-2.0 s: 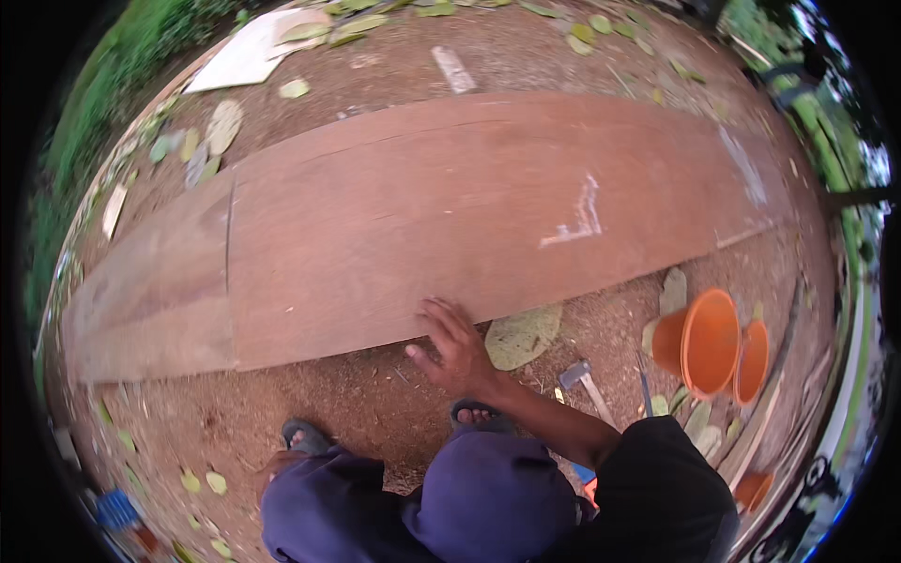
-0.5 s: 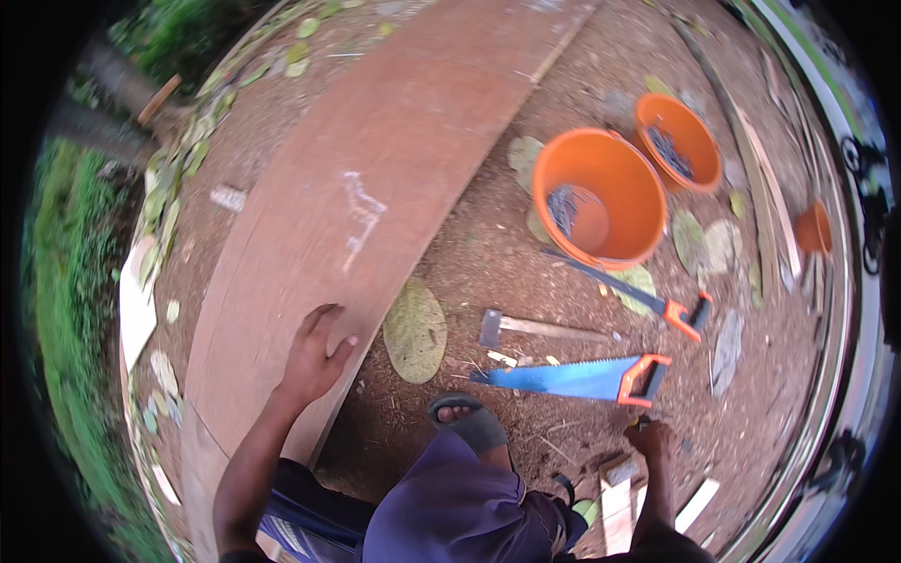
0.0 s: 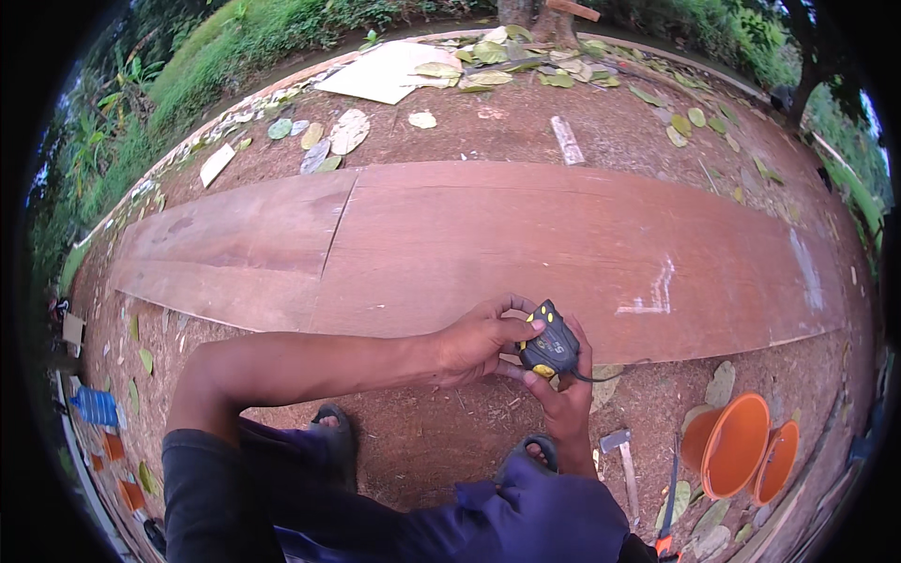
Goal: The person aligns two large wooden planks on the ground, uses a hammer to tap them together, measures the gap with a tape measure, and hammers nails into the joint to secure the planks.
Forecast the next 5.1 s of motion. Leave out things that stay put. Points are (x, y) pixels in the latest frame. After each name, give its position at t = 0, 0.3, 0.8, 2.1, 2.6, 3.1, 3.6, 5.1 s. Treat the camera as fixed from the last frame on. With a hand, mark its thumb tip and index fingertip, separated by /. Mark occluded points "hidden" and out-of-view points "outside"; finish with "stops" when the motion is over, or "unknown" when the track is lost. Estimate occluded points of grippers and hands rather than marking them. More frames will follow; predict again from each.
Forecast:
yellow and black tape measure: (549, 346) (392, 345) (433, 367) (337, 416) (333, 410) (331, 409) (308, 395) (290, 399)
left hand: (538, 324)/(542, 322) (410, 342)/(406, 324) (424, 355)/(432, 357) (386, 215)/(387, 194) (386, 211)/(385, 188) (384, 211)/(384, 189) (346, 199)/(345, 184) (334, 215)/(336, 199)
right hand: (525, 380)/(563, 324) (460, 380)/(502, 333) (407, 381)/(435, 339) (331, 401)/(338, 396) (323, 396)/(335, 393) (320, 394)/(334, 393) (297, 380)/(308, 381) (277, 389)/(296, 390)

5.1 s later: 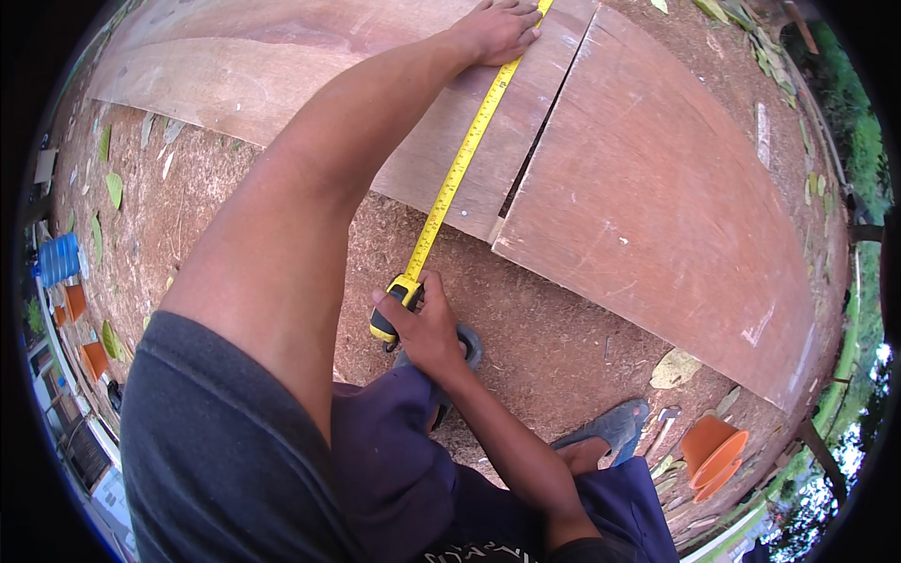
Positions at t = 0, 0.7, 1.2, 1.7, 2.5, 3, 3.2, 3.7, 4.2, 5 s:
yellow and black tape measure: (396, 310) (429, 322) (464, 359) (462, 364) (465, 362) (561, 336) (610, 334) (611, 489) (595, 490) (572, 490)
reddish plywood plank with white paint marks: (690, 218) (690, 218) (690, 218) (690, 218) (690, 218) (690, 218) (690, 218) (690, 218) (690, 218) (746, 304)
left hand: (533, 34)/(535, 13) (572, 22)/(568, 6) (610, 74)/(610, 53) (608, 81)/(606, 59) (611, 83)/(608, 61) (599, 22)/outside (608, 34)/(587, 15) (579, 47)/(562, 21) (318, 70)/(287, 72) (312, 105)/(329, 124)
right hand: (376, 294)/(401, 290) (421, 300)/(427, 292) (470, 339)/(468, 318) (462, 349)/(463, 327) (464, 347)/(465, 328) (553, 324)/(611, 300) (594, 331)/(654, 303) (596, 497)/(619, 482) (703, 353)/(690, 350) (706, 347)/(702, 362)

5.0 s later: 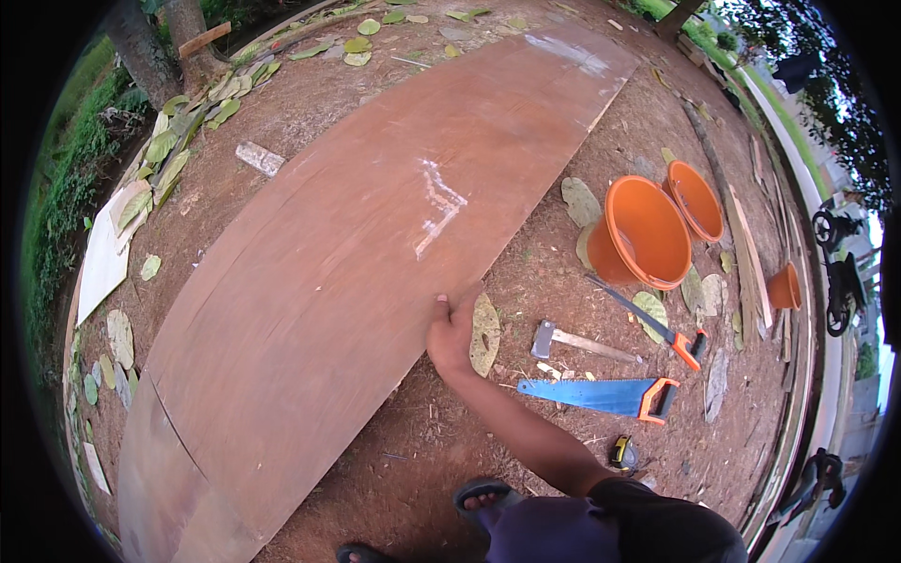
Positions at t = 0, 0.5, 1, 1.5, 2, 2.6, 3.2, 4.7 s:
wooden-handled hatchet hammer: (567, 342) (567, 342) (567, 342) (567, 342) (567, 342) (567, 342) (567, 342) (345, 427)
reddish plywood plank with white paint marks: (366, 253) (286, 248) (275, 275) (313, 228) (339, 240) (307, 287) (289, 281) (289, 281)
steel nail: (394, 456) (394, 456) (394, 456) (394, 456) (394, 456) (394, 456) (383, 449) (258, 456)
left hand: (218, 545)/(234, 539) (213, 532)/(220, 512) outside outside (247, 430)/(225, 394) (269, 416)/(255, 377) (357, 457)/(357, 448) (270, 462)/(274, 453)
right hand: (438, 296)/(475, 283) (458, 201)/(468, 194) (399, 200)/(404, 191) (458, 166)/(456, 167) (469, 172)/(471, 175) (488, 402)/(486, 398) (395, 452)/(395, 441) (392, 450)/(391, 449)

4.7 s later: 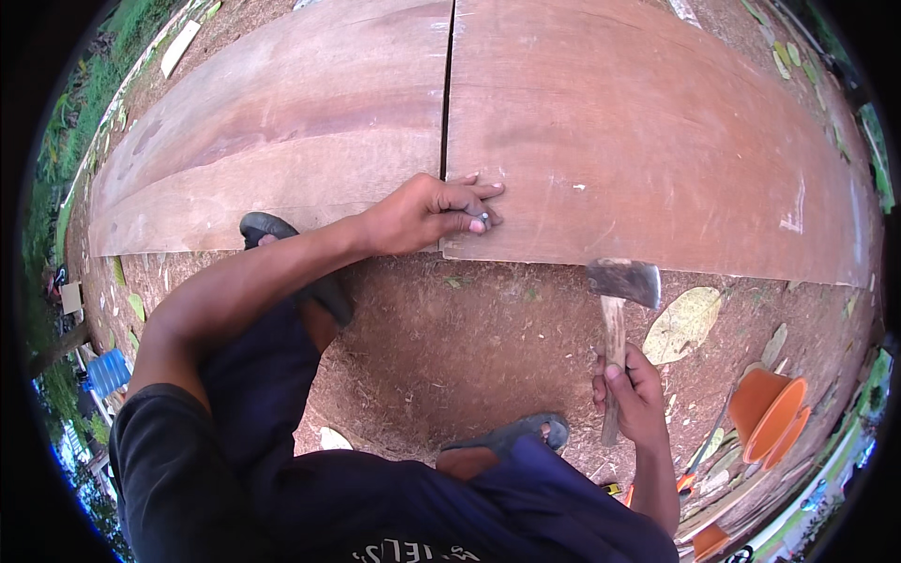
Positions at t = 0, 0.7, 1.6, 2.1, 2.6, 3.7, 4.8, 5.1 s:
wooden-handled hatchet hammer: (617, 312) (515, 252) (506, 259) (535, 298) (575, 334) (593, 370) (507, 334) (490, 330)
steel nail: (484, 218) (479, 233) (464, 231) (458, 221) hidden (480, 235) stops
left hand: (479, 233)/(491, 229) (469, 241)/(485, 236) (454, 236)/(479, 232) (446, 219)/(466, 204) (548, 207)/(592, 213) (548, 289)/(554, 259) (560, 288)/(559, 271) (563, 292)/(563, 274)
right hand: (609, 366)/(598, 358) (548, 315)/(551, 297) (530, 329)/(541, 300) (540, 351)/(562, 324) (563, 369)/(582, 361) (602, 430)/(609, 427) (498, 308)/(504, 321) (532, 248)/(515, 269)

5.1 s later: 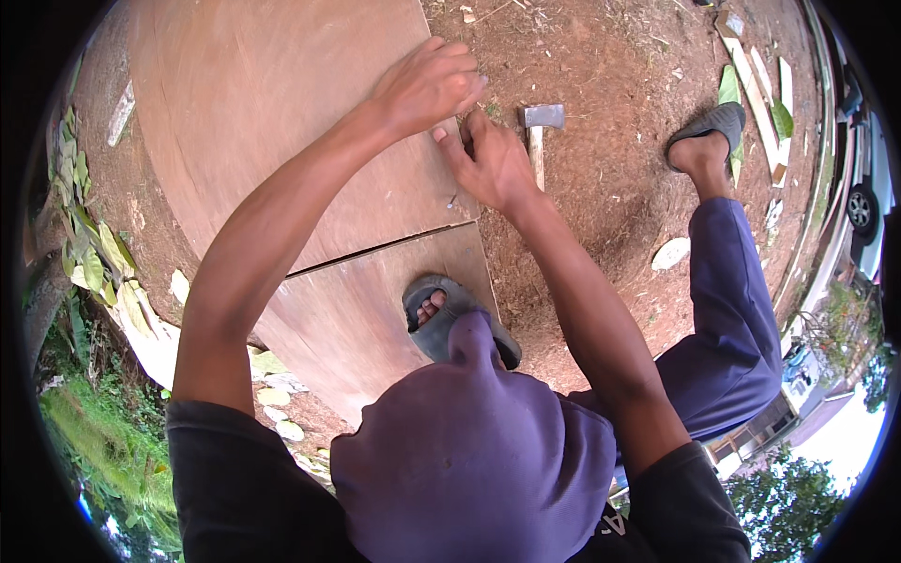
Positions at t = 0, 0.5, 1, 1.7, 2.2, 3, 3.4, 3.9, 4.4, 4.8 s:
reddish plywood plank with white paint marks: (282, 42) outside (258, 2) outside (266, 17) (261, 52) (271, 40) (275, 61) (270, 60) (277, 56)
left hand: (478, 89)/(459, 92) (468, 74)/(438, 70) (461, 34)/(429, 37) (461, 28)/(419, 34) (469, 38)/(432, 45) (479, 48)/(460, 48) (490, 75)/(447, 80) (494, 85)/(448, 83) (484, 102)/(437, 89) (477, 102)/(437, 90)
right hand: (443, 135)/(469, 136) (430, 136)/(458, 144) (403, 92)/(438, 98) (388, 109)/(426, 106) (399, 122)/(444, 120) (420, 110)/(450, 123) (451, 103)/(457, 100) (492, 145)/(476, 168) (473, 145)/(468, 168) (527, 167)/(557, 160)

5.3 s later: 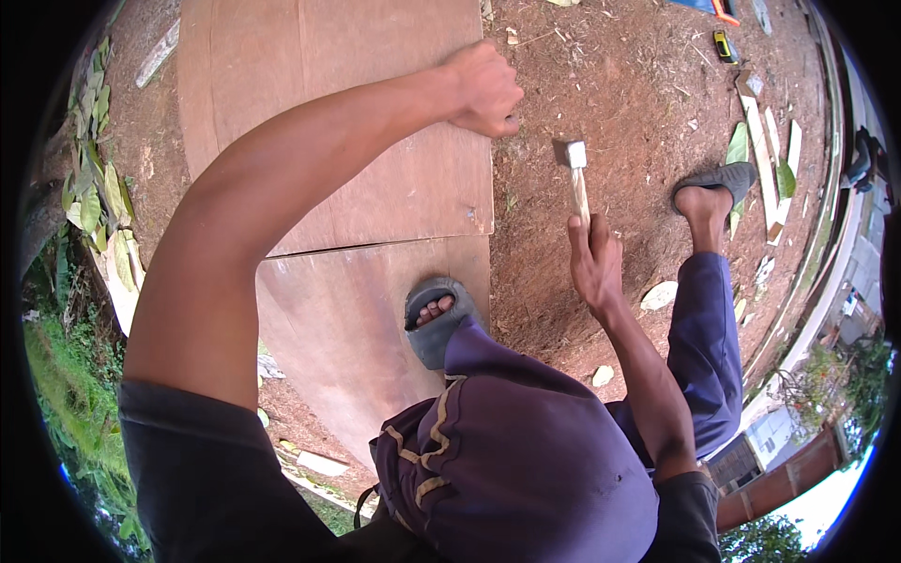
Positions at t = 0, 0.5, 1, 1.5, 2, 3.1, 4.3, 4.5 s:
wooden-handled hatchet hammer: (576, 176) (473, 265) (446, 255) (528, 243) (545, 250) (655, 284) (515, 230) (671, 315)
reddish plywood plank with white paint marks: (331, 28) outside stops
right hand: (573, 223)/(580, 237) (516, 320)/(528, 289) (485, 317)/(495, 290) (530, 283)/(538, 274) (540, 282)/(540, 270) (593, 310)/(564, 287) (514, 266)/(533, 271) (563, 298)/(559, 290)

